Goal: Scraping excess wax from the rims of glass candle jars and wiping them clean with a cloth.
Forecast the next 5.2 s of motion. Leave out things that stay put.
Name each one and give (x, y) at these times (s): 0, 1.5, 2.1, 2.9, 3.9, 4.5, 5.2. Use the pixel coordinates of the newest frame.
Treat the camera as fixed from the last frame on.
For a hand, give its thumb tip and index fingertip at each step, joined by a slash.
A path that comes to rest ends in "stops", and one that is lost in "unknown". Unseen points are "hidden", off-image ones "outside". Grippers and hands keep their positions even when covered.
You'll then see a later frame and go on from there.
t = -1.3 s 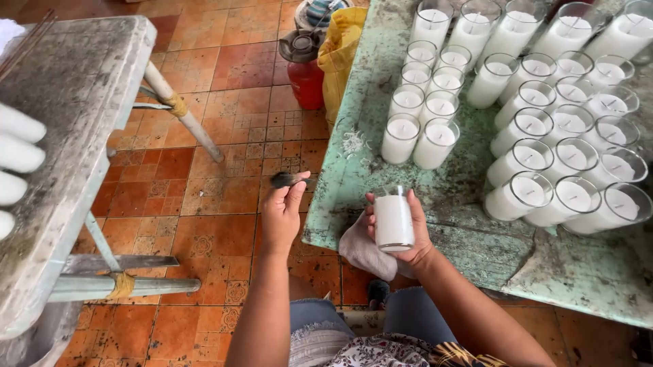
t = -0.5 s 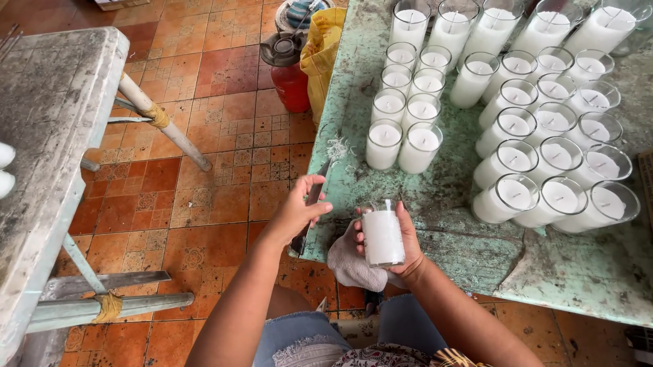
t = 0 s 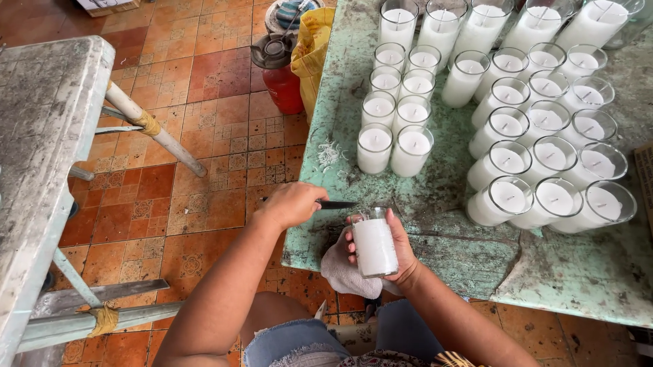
white candle in glass jar: (374, 245) (361, 254) (365, 255) (362, 244) (441, 262) (569, 325) (367, 236)
knife with black handle: (324, 205) (290, 250) (311, 254) (282, 260) (363, 278) (380, 190) (250, 269)
pale gray cloth: (347, 270) (347, 270) (347, 270) (347, 270) (357, 250) (456, 266) (386, 289)
left hand: (318, 204)/(326, 202) (279, 247)/(290, 231) (327, 262)/(346, 246) (284, 277)/(270, 236) (373, 291)/(352, 270) (409, 226)/(414, 224) (222, 261)/(247, 242)
right hand: (389, 211)/(347, 221) (372, 246)/(355, 218) (371, 213)/(338, 232) (340, 266)/(369, 221) (479, 267)/(448, 227) outside/(579, 275) (343, 254)/(372, 212)

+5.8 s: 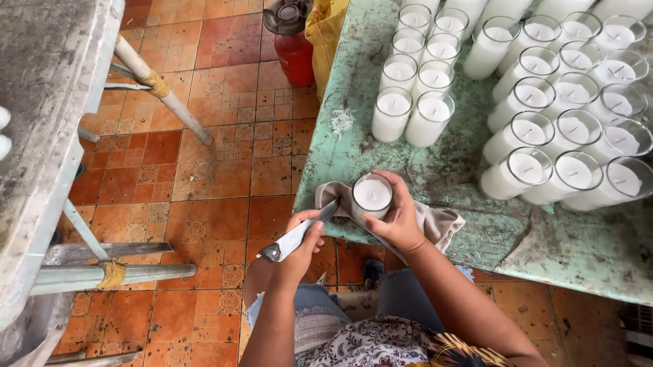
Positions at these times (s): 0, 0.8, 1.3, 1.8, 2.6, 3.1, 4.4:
knife with black handle: (299, 232) (340, 238) (345, 241) (354, 258) (321, 227) (317, 225) (293, 199)
left hand: (319, 224)/(319, 216) (364, 215)/(374, 204) (366, 214)/(380, 202) (375, 219)/(386, 209) (350, 213)/(367, 209) (357, 210)/(362, 199) (297, 184)/(300, 167)
right hand: (361, 220)/(376, 172) (362, 230)/(386, 184) (360, 231)/(376, 189) (367, 230)/(375, 190) (357, 236)/(371, 187) (366, 241)/(369, 186) (362, 224)/(366, 182)

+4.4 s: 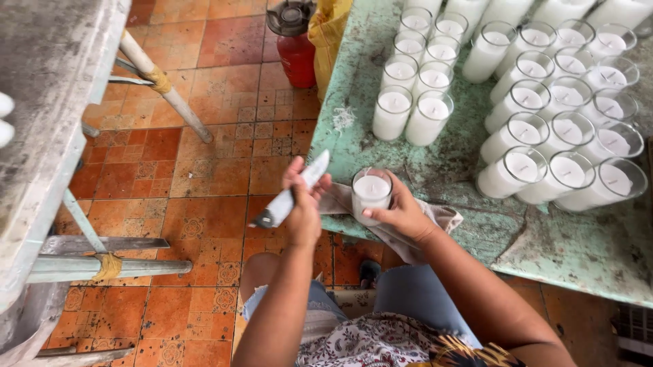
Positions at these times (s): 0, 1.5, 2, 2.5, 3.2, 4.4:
knife with black handle: (293, 192) (329, 207) (331, 206) (331, 207) (285, 193) (266, 222)
left hand: (296, 177)/(300, 161) (371, 199)/(372, 194) (368, 192)/(371, 193) (368, 192)/(370, 193) (294, 174)/(297, 157) (293, 200)/(299, 199)

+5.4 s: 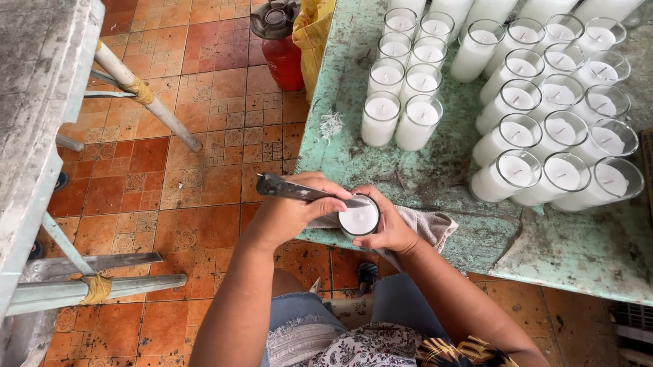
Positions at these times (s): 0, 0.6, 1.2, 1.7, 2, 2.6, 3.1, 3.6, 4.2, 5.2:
white candle in glass jar: (358, 217) (358, 217) (353, 208) (324, 155) (347, 200) (352, 207) (333, 154) (341, 187) (365, 210) (361, 212)
knife with black handle: (304, 193) (305, 198) (258, 213) (269, 232) (259, 223) (302, 227) (222, 249) (231, 242) (305, 238) (313, 244)
left hand: (347, 202)/(347, 194) (347, 211)/(347, 202) (263, 194)/(266, 178) (271, 211)/(272, 196) (263, 208)/(267, 193) (340, 206)/(340, 204) (231, 226)/(244, 216) (241, 218)/(254, 205) (326, 213)/(337, 203) (328, 217)/(341, 206)
right hand: (354, 242)/(353, 196) (353, 243)/(352, 196) (343, 221)/(346, 184) (332, 123)/(313, 139) (336, 230)/(340, 177) (338, 235)/(343, 183) (349, 124)/(323, 138) (323, 210)/(333, 161) (340, 234)/(363, 185) (339, 234)/(370, 192)

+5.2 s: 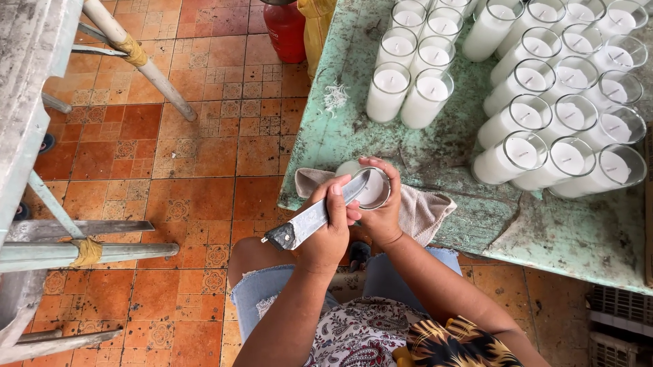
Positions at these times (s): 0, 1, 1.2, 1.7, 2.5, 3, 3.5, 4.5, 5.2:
white candle in glass jar: (365, 186) (359, 186) (359, 185) (358, 187) (359, 191) (368, 181) (358, 186) (351, 197) (349, 199)
knife with black handle: (316, 214) (315, 208) (317, 209) (317, 212) (312, 184) (280, 185) (262, 205) (281, 239) (290, 236)
left hand: (333, 187)/(347, 177) (334, 183)/(350, 181) (338, 184)/(354, 185) (348, 187)/(357, 190) (341, 181)/(345, 192) (292, 168)/(298, 144) (276, 191)/(287, 172) (309, 218)/(317, 219) (319, 215)/(326, 217)
right hand: (342, 207)/(375, 165) (338, 213)/(364, 168) (340, 212)/(364, 167) (343, 216)/(357, 169) (341, 216)/(346, 171) (363, 206)/(366, 154) (375, 209)/(343, 174) (377, 202)/(339, 192) (376, 202)/(336, 192)

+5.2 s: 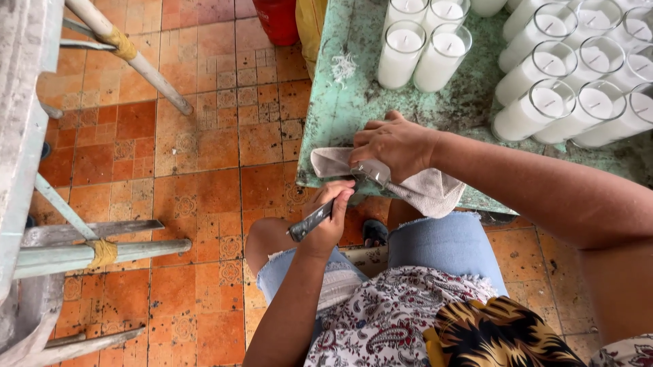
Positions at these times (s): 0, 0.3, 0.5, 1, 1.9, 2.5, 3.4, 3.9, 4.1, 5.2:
white candle in glass jar: (371, 173) (371, 173) (371, 173) (371, 173) (369, 174) (370, 174) (350, 81) (380, 139) (385, 141) (413, 157)
knife with black handle: (318, 214) (322, 219) (318, 218) (320, 218) (319, 214) (314, 215) (256, 142) (274, 145) (288, 148) (355, 185)
pale gray cloth: (410, 188) (410, 188) (410, 188) (410, 188) (410, 188) (410, 188) (410, 188) (410, 188) (410, 188) (391, 162)
left hand: (346, 190)/(353, 192) (352, 194)/(354, 195) (347, 193)/(351, 195) (348, 192)/(352, 195) (347, 188)/(352, 192) (342, 187)/(349, 190) (256, 119)/(272, 111) (293, 126)/(293, 115) (314, 133)/(312, 121) (358, 169)/(353, 172)
right hand: (400, 174)/(358, 167) (399, 174)/(358, 168) (397, 175)/(356, 169) (399, 175)/(356, 167) (398, 174)/(356, 166) (399, 174)/(356, 166) (353, 54)/(341, 75) (362, 164)/(381, 114) (368, 168)/(387, 118) (398, 180)/(398, 133)

